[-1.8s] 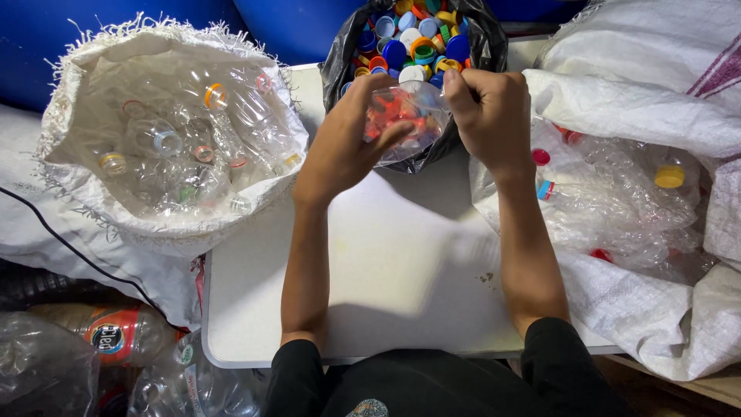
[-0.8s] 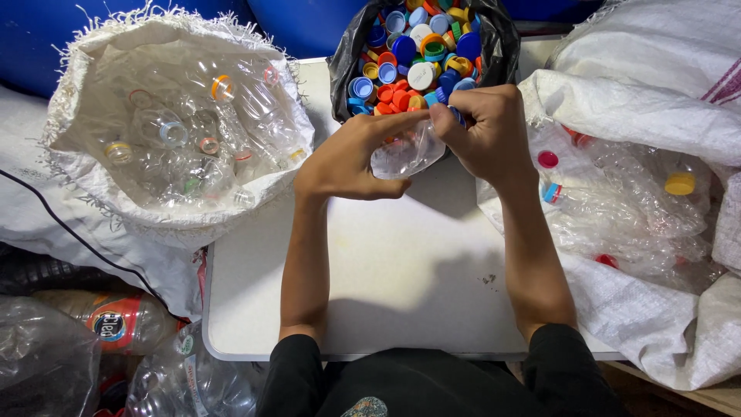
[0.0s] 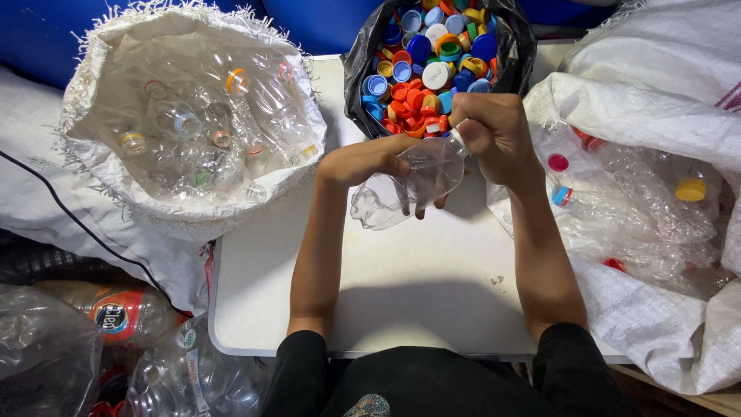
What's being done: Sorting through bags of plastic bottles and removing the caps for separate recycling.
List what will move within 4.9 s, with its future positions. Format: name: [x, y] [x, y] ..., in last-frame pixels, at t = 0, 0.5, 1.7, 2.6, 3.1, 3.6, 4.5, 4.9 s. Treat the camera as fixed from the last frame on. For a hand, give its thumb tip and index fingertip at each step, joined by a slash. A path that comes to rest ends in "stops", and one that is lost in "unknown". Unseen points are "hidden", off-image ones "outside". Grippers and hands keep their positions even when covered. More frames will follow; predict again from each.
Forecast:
clear round plastic bottle: [408, 182] [428, 162] [416, 169] [408, 180] [410, 170] [389, 176] [404, 196] [407, 203]
white bottle cap with blue top: [460, 139] [478, 122] [469, 122] [474, 128] [451, 135] [437, 150] [440, 123] [460, 109]
left hand: [404, 172]/[430, 155] [438, 197]/[438, 133] [444, 191]/[442, 167] [453, 186]/[433, 126] [437, 170]/[436, 122] [424, 169]/[440, 121] [415, 205]/[427, 174] [434, 190]/[440, 174]
right hand: [463, 131]/[468, 139] [457, 121]/[472, 125] [444, 117]/[470, 126] [454, 119]/[472, 127] [439, 153]/[442, 124] [454, 162]/[444, 151] [440, 136]/[438, 114] [451, 123]/[444, 106]

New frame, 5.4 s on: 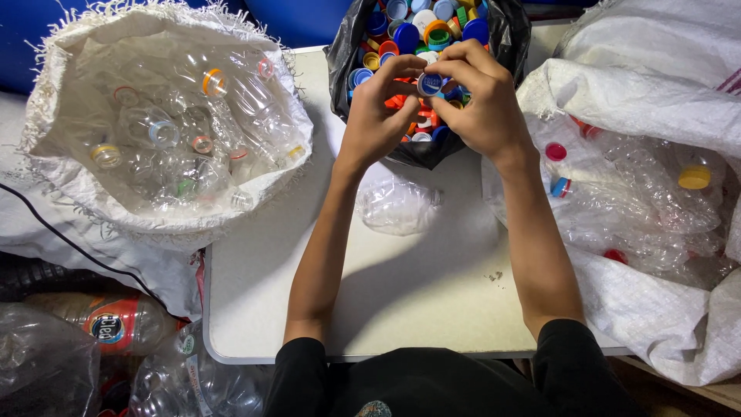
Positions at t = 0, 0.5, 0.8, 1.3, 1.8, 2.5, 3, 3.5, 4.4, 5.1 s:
clear round plastic bottle: [398, 205] [398, 205] [398, 205] [398, 205] [382, 204] [365, 180] [419, 76] [379, 82] [186, 86] [109, 127]
left hand: [414, 94]/[421, 63] [424, 96]/[422, 68] [416, 105]/[419, 71] [418, 120]/[419, 66] [378, 104]/[401, 74] [354, 77]/[371, 61] [375, 103]/[374, 61] [351, 89]/[331, 39] [178, 86]/[92, 55] [97, 119]/[46, 104]
right hand: [431, 95]/[430, 71] [430, 93]/[428, 71] [430, 91]/[428, 75] [441, 90]/[432, 75] [389, 204]/[355, 181] [372, 218]/[341, 132] [425, 129]/[477, 53] [402, 118]/[415, 69] [231, 115]/[211, 61] [112, 117]/[69, 95]

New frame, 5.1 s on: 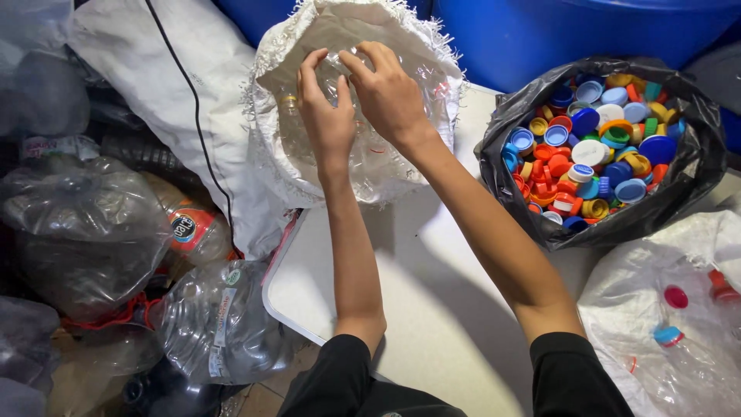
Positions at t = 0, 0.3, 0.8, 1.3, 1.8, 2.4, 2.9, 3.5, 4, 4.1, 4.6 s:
clear round plastic bottle: [353, 87] [347, 85] [349, 84] [345, 83] [339, 90] [336, 83] [332, 85] [342, 79] stops
left hand: [344, 77]/[325, 50] [341, 79]/[326, 55] [346, 80]/[335, 61] [342, 84]/[330, 64] [339, 90]/[324, 68] [336, 94]/[322, 75] [326, 90]/[301, 74] stops
right hand: [353, 80]/[343, 53] [360, 76]/[340, 46] [350, 71]/[335, 45] [341, 76]/[328, 46] [340, 76]/[330, 45] [329, 78]/[338, 65] [342, 92]/[340, 68] [347, 99]/[340, 56] [348, 96]/[343, 53] [349, 95]/[343, 51] [347, 89]/[336, 48]

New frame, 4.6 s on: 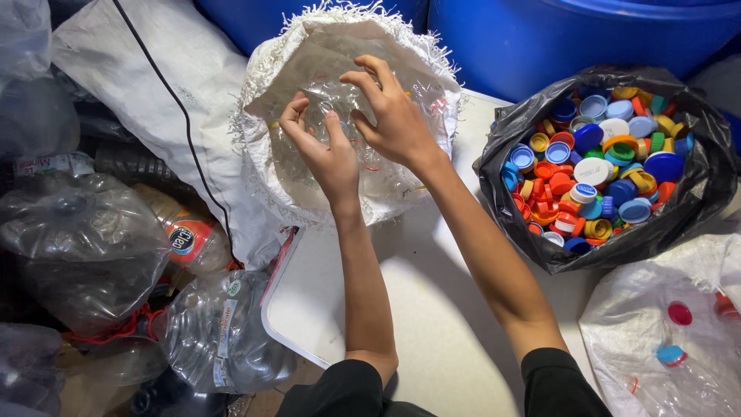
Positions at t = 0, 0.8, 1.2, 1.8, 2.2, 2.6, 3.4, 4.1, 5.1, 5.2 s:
crumpled clear bottle with red neck ring: [704, 387] [704, 387] [704, 387] outside outside outside [575, 348] [481, 340] [490, 339] [490, 340]
light blue bottle cap: [670, 354] [670, 354] [670, 354] [672, 373] [706, 373] [691, 352] [599, 346] hidden [548, 290] [547, 290]
left hand: [331, 115]/[307, 101] [354, 117]/[325, 99] [548, 170]/[550, 161] [672, 401]/[712, 384] [682, 390]/[714, 365] [680, 412]/[716, 360] [552, 357]/[577, 309] [514, 318]/[528, 321] [508, 303]/[540, 304] [511, 304]/[543, 300]
right hand: [357, 116]/[346, 77] [405, 135]/[394, 95] [578, 263]/[581, 243] [689, 406]/[704, 375] [710, 395]/[738, 380] [701, 372]/[738, 365] [589, 344]/[634, 346] [568, 305]/[552, 309] [554, 311]/[558, 298] [551, 311]/[554, 297]

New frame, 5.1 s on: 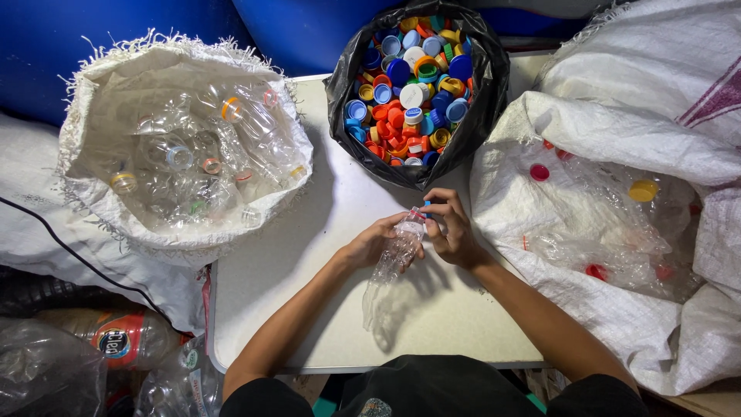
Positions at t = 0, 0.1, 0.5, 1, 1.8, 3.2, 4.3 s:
crumpled clear bottle with red neck ring: [391, 269] [391, 270] [384, 262] [377, 246] [389, 272] stops
light blue bottle cap: [426, 205] [426, 205] [429, 210] [443, 182] [412, 139] [408, 134] [426, 122]
left hand: [396, 233]/[425, 219] [398, 232]/[425, 215] [401, 232]/[419, 210] [414, 261]/[424, 222] [407, 144]/[407, 117] [409, 148]/[409, 116] [436, 170]/[434, 128]
right hand: [431, 218]/[427, 207] [429, 219]/[424, 207] [429, 217]/[428, 204] [433, 190]/[448, 173] [411, 152]/[421, 139] [416, 147]/[416, 135] [432, 132]/[431, 121]

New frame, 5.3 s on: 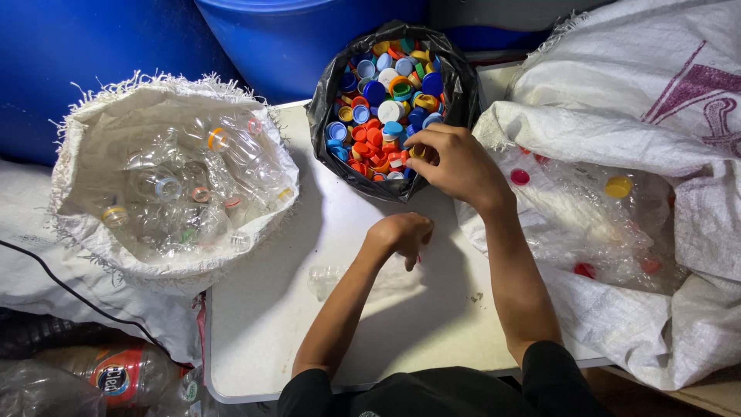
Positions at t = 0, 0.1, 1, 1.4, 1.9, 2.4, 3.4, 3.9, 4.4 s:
crumpled clear bottle with red neck ring: [365, 279] [381, 276] [411, 194] [427, 244] [429, 208] [425, 196] [421, 240] [442, 213] [453, 181]
left hand: [407, 267]/[423, 238] [408, 266]/[422, 238] [412, 235]/[431, 158] [407, 243]/[434, 233] [445, 219]/[438, 204] [447, 188]/[435, 179] [436, 251]/[446, 233] [461, 226]/[457, 206] [460, 189]/[453, 154]
right hand: [407, 161]/[408, 145] [404, 162]/[407, 147] [430, 146]/[436, 120] [460, 224]/[454, 208] [412, 168]/[433, 174] [420, 141]/[435, 157] [521, 171]/[496, 170] [489, 129]/[490, 150] [472, 109]/[478, 135]

